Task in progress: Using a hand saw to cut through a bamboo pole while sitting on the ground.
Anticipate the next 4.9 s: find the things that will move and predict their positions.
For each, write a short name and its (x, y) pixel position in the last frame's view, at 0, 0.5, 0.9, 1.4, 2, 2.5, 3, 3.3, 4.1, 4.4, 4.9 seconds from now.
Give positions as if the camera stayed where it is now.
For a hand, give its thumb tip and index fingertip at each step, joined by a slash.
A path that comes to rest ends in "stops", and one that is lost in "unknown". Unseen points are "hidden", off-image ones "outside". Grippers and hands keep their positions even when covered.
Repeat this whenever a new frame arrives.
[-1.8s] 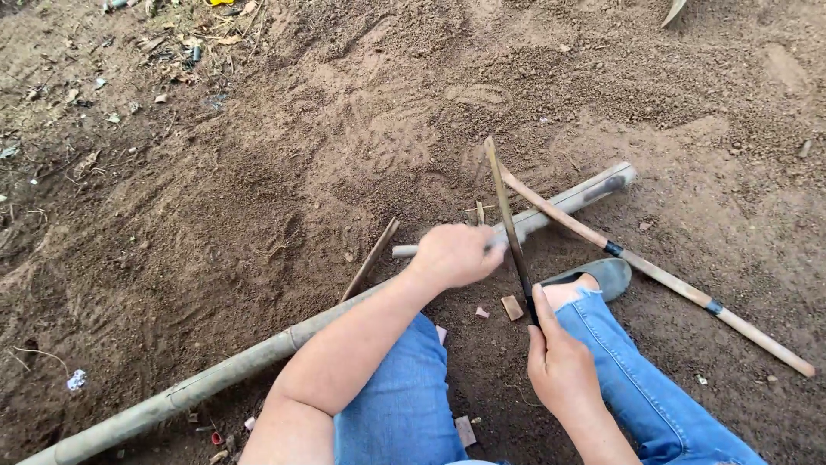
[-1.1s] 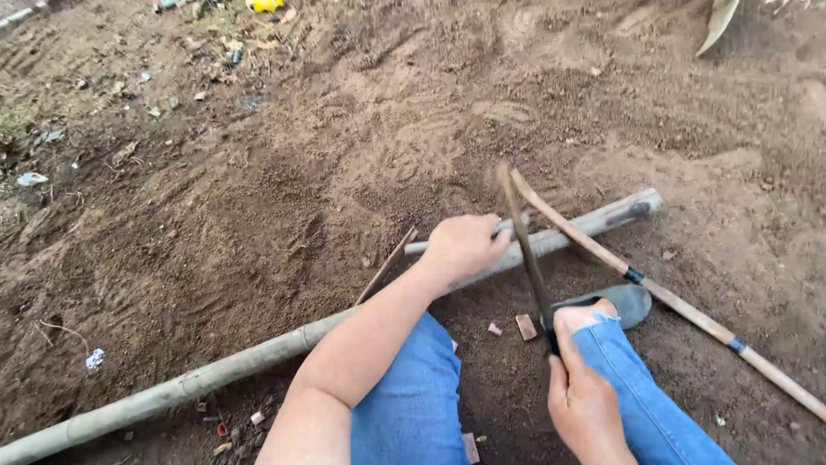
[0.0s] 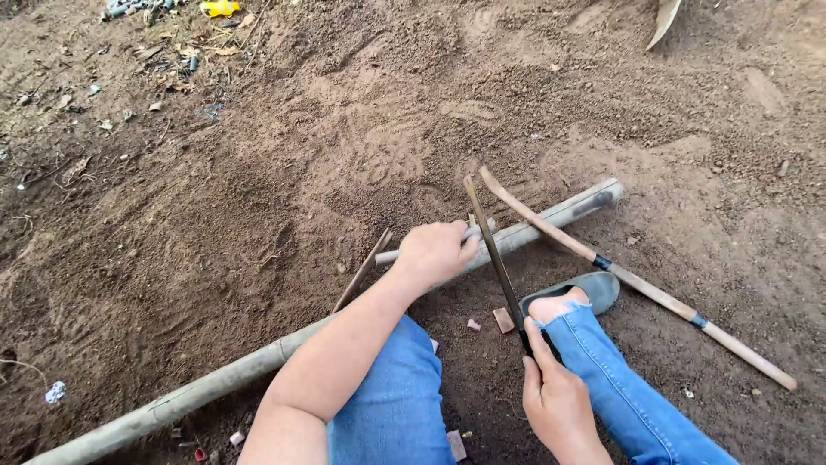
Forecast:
short bamboo piece: (436, 242) (447, 256) (441, 243) (428, 237) (443, 251) (433, 246) (424, 242) (433, 243) (429, 247) (427, 246) (435, 250)
left hand: (471, 238)/(453, 245) (487, 252)/(463, 275) (477, 236)/(458, 241) (464, 223)/(447, 238) (485, 254)/(468, 253) (469, 238)/(452, 247) (458, 229)/(442, 235) (469, 234)/(450, 240) (464, 240)/(450, 243) (464, 239)/(446, 243) (472, 238)/(455, 243)

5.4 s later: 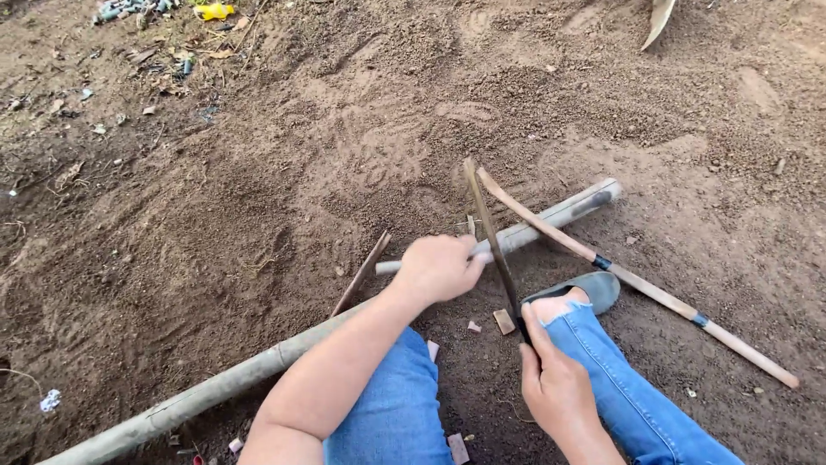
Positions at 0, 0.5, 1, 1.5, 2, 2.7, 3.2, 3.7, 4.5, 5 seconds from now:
hand saw with black handle: (501, 261) (492, 276) (503, 270) (506, 268) (494, 270) (498, 262) (495, 262) (370, 281) (248, 313) (264, 308)
short bamboo piece: (440, 258) (420, 244) (433, 246) (444, 252) (422, 238) (436, 250) (426, 250) (325, 233) (231, 268) (237, 265)
left hand: (481, 257)/(461, 256) (456, 235)/(440, 242) (464, 242)/(453, 244) (484, 251)/(464, 254) (458, 226)/(439, 232) (471, 252)/(453, 252) (464, 244)/(448, 252) (316, 225)/(340, 215) (202, 273)/(274, 265) (213, 267)/(257, 252)
right hand: (526, 356)/(525, 312) (525, 371)/(522, 326) (532, 367)/(532, 323) (528, 356)/(529, 314) (529, 365)/(526, 321) (526, 349)/(523, 305) (536, 351)/(526, 306) (542, 407)/(417, 308) (348, 387)/(400, 351) (428, 411)/(346, 313)

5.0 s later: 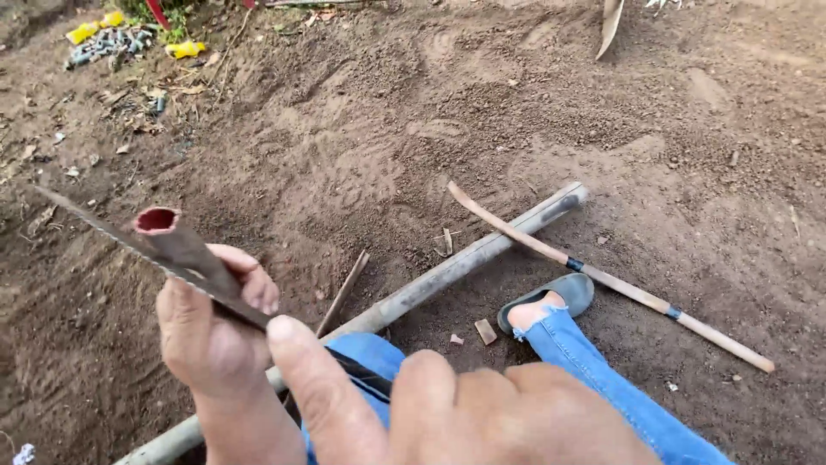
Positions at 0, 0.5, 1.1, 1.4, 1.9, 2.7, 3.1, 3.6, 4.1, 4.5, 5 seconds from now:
hand saw with black handle: (226, 301) (488, 251) (501, 295) (510, 297) (503, 303) (479, 291) stops
short bamboo piece: (206, 269) (331, 264) (384, 250) (390, 251) (399, 253) (410, 277) (408, 278) (407, 274) (412, 281) (421, 294) (409, 276)
left hand: (182, 272)/(227, 256) (373, 252)/(375, 240) (432, 242)/(417, 237) (439, 244)/(421, 239) (445, 247)/(421, 241) (445, 263)/(430, 265) (444, 263)/(425, 268) (444, 261)/(425, 272) (453, 279)/(449, 274) (458, 286)/(453, 278) (453, 272)/(442, 274)
right hand: (390, 396)/(307, 304) (642, 369)/(616, 310) (565, 400)/(561, 364) (580, 410)/(570, 383) (568, 417)/(560, 382) (529, 391)/(520, 349) (514, 386)/(507, 343) (511, 384)/(503, 341) (512, 379)/(506, 336) stops

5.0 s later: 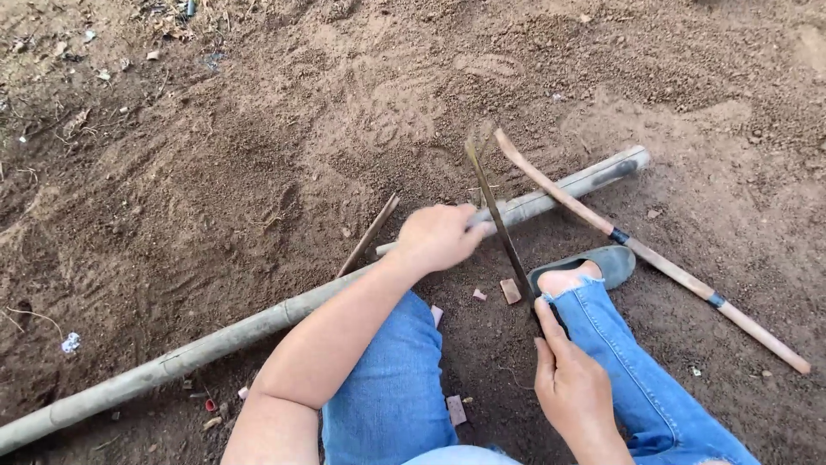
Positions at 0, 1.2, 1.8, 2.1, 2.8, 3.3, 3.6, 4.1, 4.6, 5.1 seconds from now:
hand saw with black handle: (511, 252) (512, 251) (523, 244) (523, 242) (524, 249) (518, 249) (517, 248) (522, 242) (545, 252) (532, 259)
short bamboo piece: (443, 230) (447, 231) (462, 242) (463, 240) (460, 239) (455, 234) (450, 230) (458, 231) (455, 227) (456, 223)
left hand: (493, 230)/(479, 231) (492, 233)/(474, 234) (504, 239)/(491, 237) (506, 239)/(487, 235) (502, 238)/(484, 236) (498, 236)/(478, 237) (496, 230)/(477, 232) (501, 230)/(479, 232) (482, 211)/(477, 226) (488, 217)/(481, 219)
right hand: (544, 346)/(542, 304) (533, 348)/(539, 301) (530, 346)/(548, 298) (528, 342)/(546, 294) (529, 345)/(545, 297) (529, 348)/(543, 297) (527, 348)/(543, 296) (528, 345)/(548, 295) (540, 367)/(577, 318) (534, 367)/(563, 319)

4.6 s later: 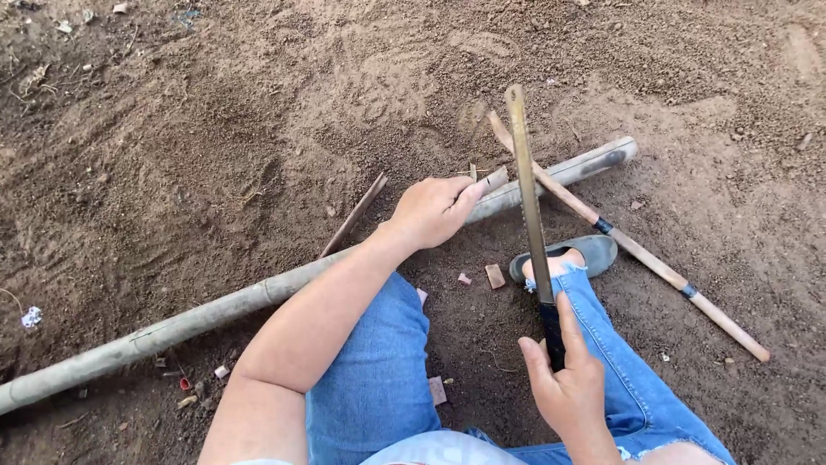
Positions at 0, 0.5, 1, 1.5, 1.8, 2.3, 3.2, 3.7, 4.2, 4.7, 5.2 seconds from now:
hand saw with black handle: (536, 232) (523, 239) (531, 238) (527, 240) (518, 240) (515, 242) (514, 241) (509, 237) (516, 225) stops
short bamboo piece: (445, 204) (446, 200) (446, 201) (444, 203) (446, 203) (441, 205) (443, 206) (438, 199) (458, 216) stops
left hand: (475, 188)/(468, 204) (480, 194)/(473, 197) (486, 201)/(479, 183) (486, 203)/(477, 186) (487, 203)/(477, 186) (483, 205)/(474, 187) (487, 207)/(462, 202) (478, 205)/(455, 198) (482, 228)/(474, 221) (501, 227)/(489, 221) (502, 231)/(491, 219)
right hand: (526, 347)/(564, 299) (520, 347)/(550, 300) (525, 346)/(550, 303) (534, 343)/(552, 307) (550, 339)/(550, 309) (554, 345)/(551, 318) (551, 344)/(546, 316) (548, 336)/(541, 312) (543, 319)/(538, 292) (537, 318)/(533, 288) (536, 321)/(532, 291)

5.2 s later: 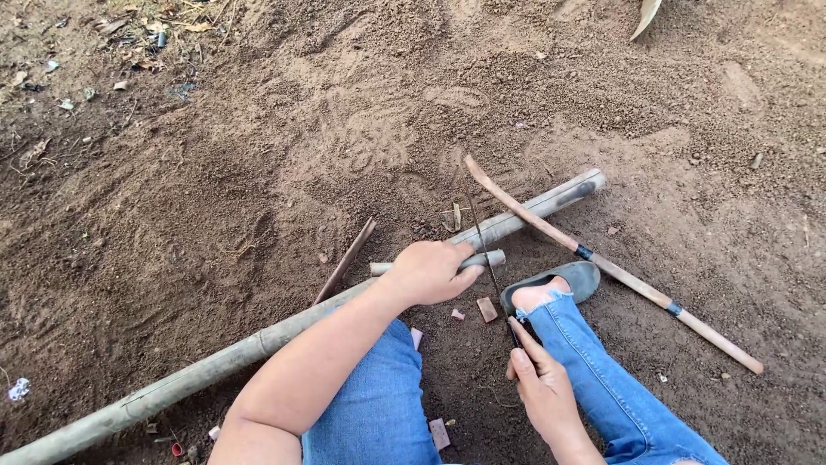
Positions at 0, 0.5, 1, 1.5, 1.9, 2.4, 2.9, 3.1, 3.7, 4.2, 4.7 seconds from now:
short bamboo piece: (438, 264) (438, 266) (413, 237) (415, 243) (417, 231) (409, 228) (408, 229) (410, 233) (414, 238) (417, 244) (423, 247)
left hand: (475, 269)/(465, 260) (474, 267)/(460, 258) (446, 232)/(431, 229) (446, 230)/(429, 222) (442, 218)/(436, 217) (444, 216)/(433, 212) (439, 217)/(432, 204) (440, 218)/(431, 207) (446, 224)/(433, 221) (452, 228)/(437, 226) (458, 236)/(443, 233)
right hand: (516, 354)/(510, 325) (519, 355)/(512, 328) (525, 373)/(519, 344) (536, 381)/(529, 351) (539, 383)/(531, 351) (538, 386)/(532, 353) (535, 389)/(529, 355) (534, 386)/(528, 354) stops

